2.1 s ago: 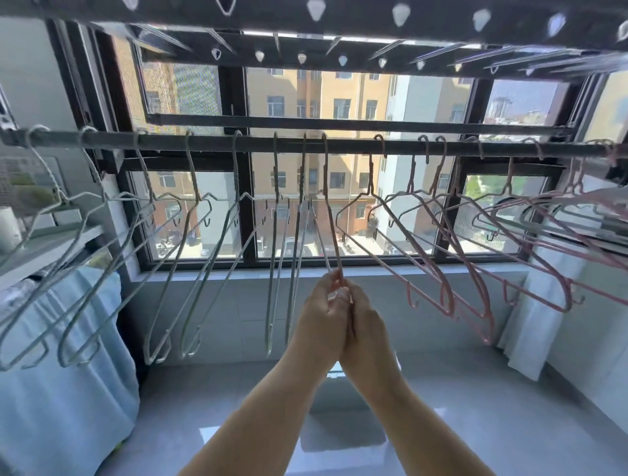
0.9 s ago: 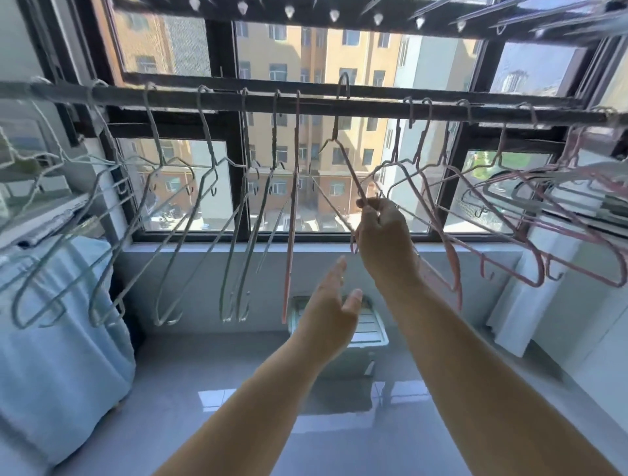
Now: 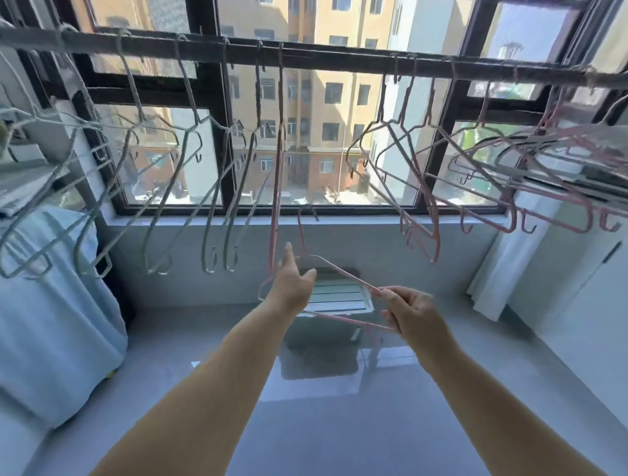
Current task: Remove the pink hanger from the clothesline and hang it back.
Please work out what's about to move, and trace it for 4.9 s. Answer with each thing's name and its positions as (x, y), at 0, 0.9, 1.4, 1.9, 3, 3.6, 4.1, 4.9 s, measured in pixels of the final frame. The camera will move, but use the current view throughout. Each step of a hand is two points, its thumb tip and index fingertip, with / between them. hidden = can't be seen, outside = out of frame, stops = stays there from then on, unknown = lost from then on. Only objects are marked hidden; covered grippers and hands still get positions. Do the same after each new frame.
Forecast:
pink hanger: (324, 294) (298, 312) (342, 254) (346, 161) (333, 180) stops
pink hanger: (394, 182) (394, 182) (394, 182) (394, 182) (373, 167) (355, 185) (354, 280) (364, 305)
left hand: (314, 268)/(288, 241) (292, 273)/(305, 279) (340, 234)/(342, 220) (351, 173)/(345, 142) (394, 216)/(377, 181) (358, 241)/(337, 205) (325, 259)/(304, 224) (309, 291)/(314, 297)
right hand: (383, 293)/(370, 297) (308, 396)/(304, 357) (342, 336)/(330, 323) (351, 214)/(330, 206) (382, 170)/(375, 166) (368, 196)/(362, 205) (415, 281)/(411, 278) (444, 300)/(442, 294)

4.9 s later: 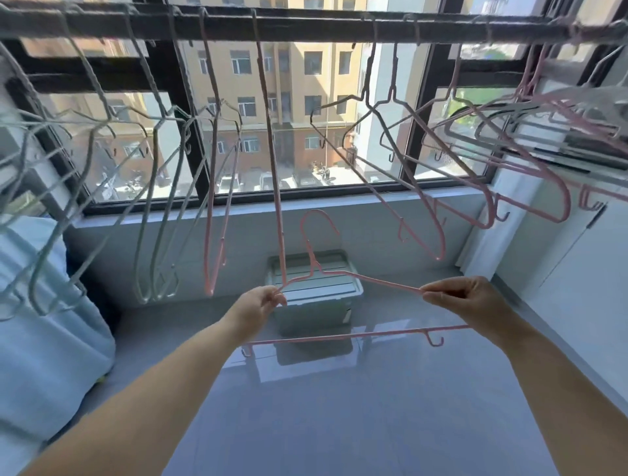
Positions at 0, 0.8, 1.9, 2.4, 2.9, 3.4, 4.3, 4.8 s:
pink hanger: (339, 309) (302, 302) (346, 131) (324, 163) (318, 191) stops
pink hanger: (383, 177) (383, 177) (383, 177) (383, 177) (376, 172) (347, 180) (366, 186) (366, 186)
pink hanger: (427, 167) (427, 167) (427, 167) (427, 167) (427, 167) (427, 167) (427, 167) (418, 157)
left hand: (280, 297)/(286, 302) (303, 297)/(316, 285) (413, 188)/(384, 134) (357, 200)/(337, 162) (423, 249)/(388, 190) (382, 257)/(387, 217) (428, 281)/(399, 258) (474, 218)/(447, 183)
right hand: (423, 299)/(421, 295) (301, 378)/(307, 347) (408, 204)/(376, 219) (354, 224)/(327, 225) (395, 211)/(386, 196) (357, 205)/(347, 183) (468, 163)/(477, 142) (442, 170)/(421, 170)

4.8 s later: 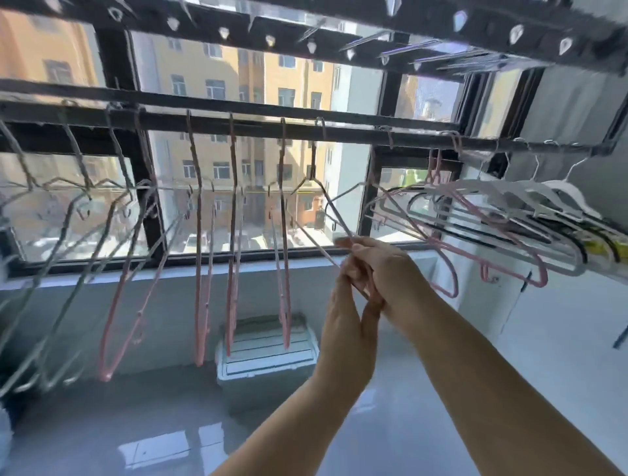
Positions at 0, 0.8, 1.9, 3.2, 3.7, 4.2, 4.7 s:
pink hanger: (334, 236) (356, 225) (349, 348) (333, 328) (364, 262) (364, 224) (348, 241)
left hand: (377, 295)/(357, 260) (370, 258)/(366, 245) (303, 304)/(277, 275) (323, 291)/(329, 275) (394, 291)/(374, 258) (401, 250)/(389, 227) (368, 276)/(348, 238)
right hand: (350, 249)/(332, 248) (353, 225)/(335, 232) (444, 342)/(429, 352) (348, 395)/(337, 381) (396, 335)/(377, 333) (397, 280)/(376, 272) (383, 298)/(369, 267)

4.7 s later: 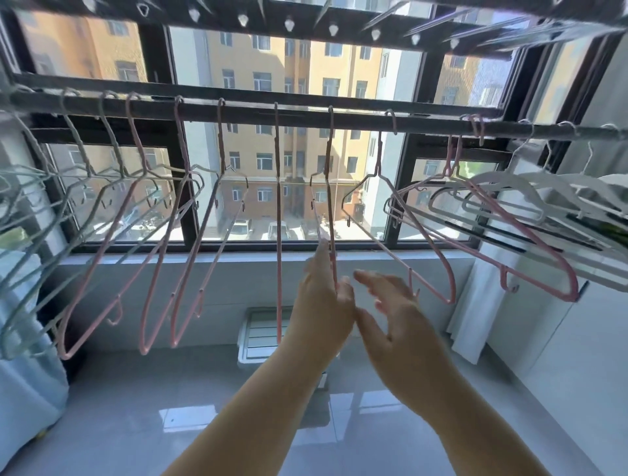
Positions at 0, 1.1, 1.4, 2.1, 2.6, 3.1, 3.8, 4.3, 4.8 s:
pink hanger: (329, 236) (333, 255) stops
pink hanger: (402, 236) (400, 199) (391, 224) (395, 368) (370, 371) (419, 351) (472, 265) (435, 217) (436, 237)
left hand: (346, 274)/(330, 232) (431, 264)/(415, 229) (419, 276)/(399, 234) (328, 343)/(329, 346) (323, 380)/(338, 386) (383, 380)/(396, 337) (448, 275)/(462, 255) (434, 246)/(436, 228) (465, 271)/(455, 211)
right hand: (353, 299)/(343, 265) (407, 205)/(397, 208) (399, 210)/(393, 213) (491, 364)/(493, 369) (470, 392)/(469, 360) outside/(395, 436) (478, 347)/(445, 334) (432, 268)/(417, 282) (490, 277)/(487, 250)

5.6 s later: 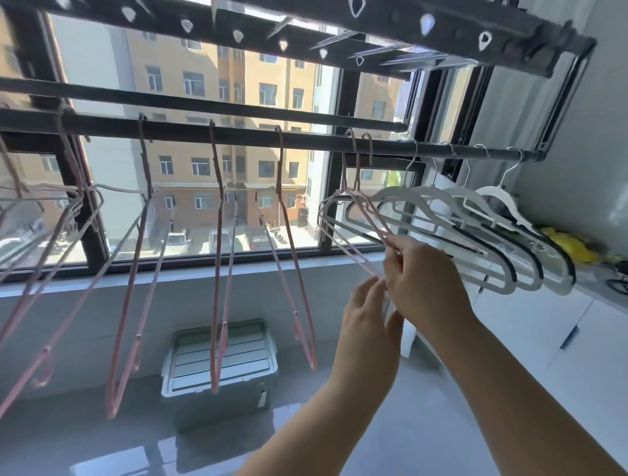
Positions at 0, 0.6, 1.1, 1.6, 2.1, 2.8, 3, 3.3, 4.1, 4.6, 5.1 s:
pink hanger: (363, 236) (325, 221) (328, 228) (323, 361) (334, 376) (299, 401) (313, 390) (329, 357) (330, 238) (335, 262) (339, 270)
left hand: (403, 307)/(397, 271) (379, 306)/(358, 255) (368, 316)/(338, 265) (309, 324)/(265, 296) (304, 338)/(309, 347) (297, 324)/(311, 328) (308, 326)/(320, 332) (355, 346)/(352, 338) (349, 284)/(357, 241) (355, 340)/(342, 302) (411, 397)/(381, 352)
right hand: (389, 238)/(382, 229) (353, 223)/(346, 209) (347, 212)/(339, 221) (387, 366)/(373, 363) (433, 385)/(431, 353) outside/(293, 435) (323, 468)/(310, 445) (358, 430)/(342, 425) (364, 256)/(342, 252) (340, 282)/(334, 284) (432, 269)/(429, 243)

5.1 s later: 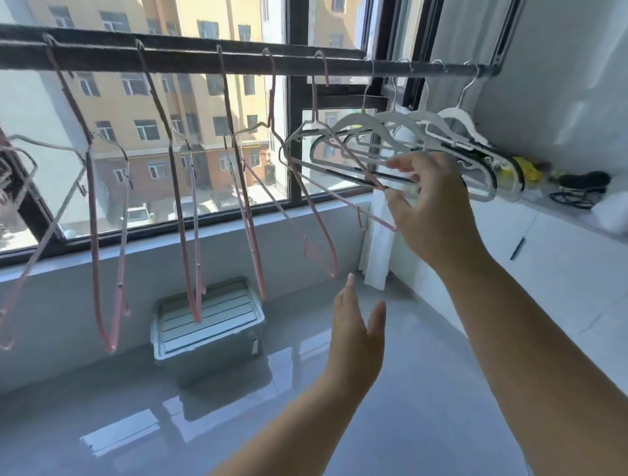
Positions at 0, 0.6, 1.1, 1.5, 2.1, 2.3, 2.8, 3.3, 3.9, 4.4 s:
pink hanger: (348, 177) (343, 147) (368, 200) (389, 299) (359, 319) (362, 306) (381, 278) (438, 159) (396, 163) (401, 178)
left hand: (381, 302)/(353, 270) (403, 273)/(375, 232) (404, 259)/(368, 232) (350, 277)/(306, 261) (345, 305)/(348, 290) (351, 286)/(349, 267) (350, 248)/(344, 233) (433, 191)/(415, 175) (382, 196)/(385, 182) (471, 184)/(449, 146)
right hand: (390, 182)/(386, 157) (386, 149)/(365, 158) (402, 186)/(391, 201) (446, 258)/(441, 265) (420, 299)/(414, 292) (399, 354)/(385, 346) (409, 331)/(398, 332) (453, 211)/(427, 221) (396, 197)/(384, 204) (450, 159)/(439, 142)

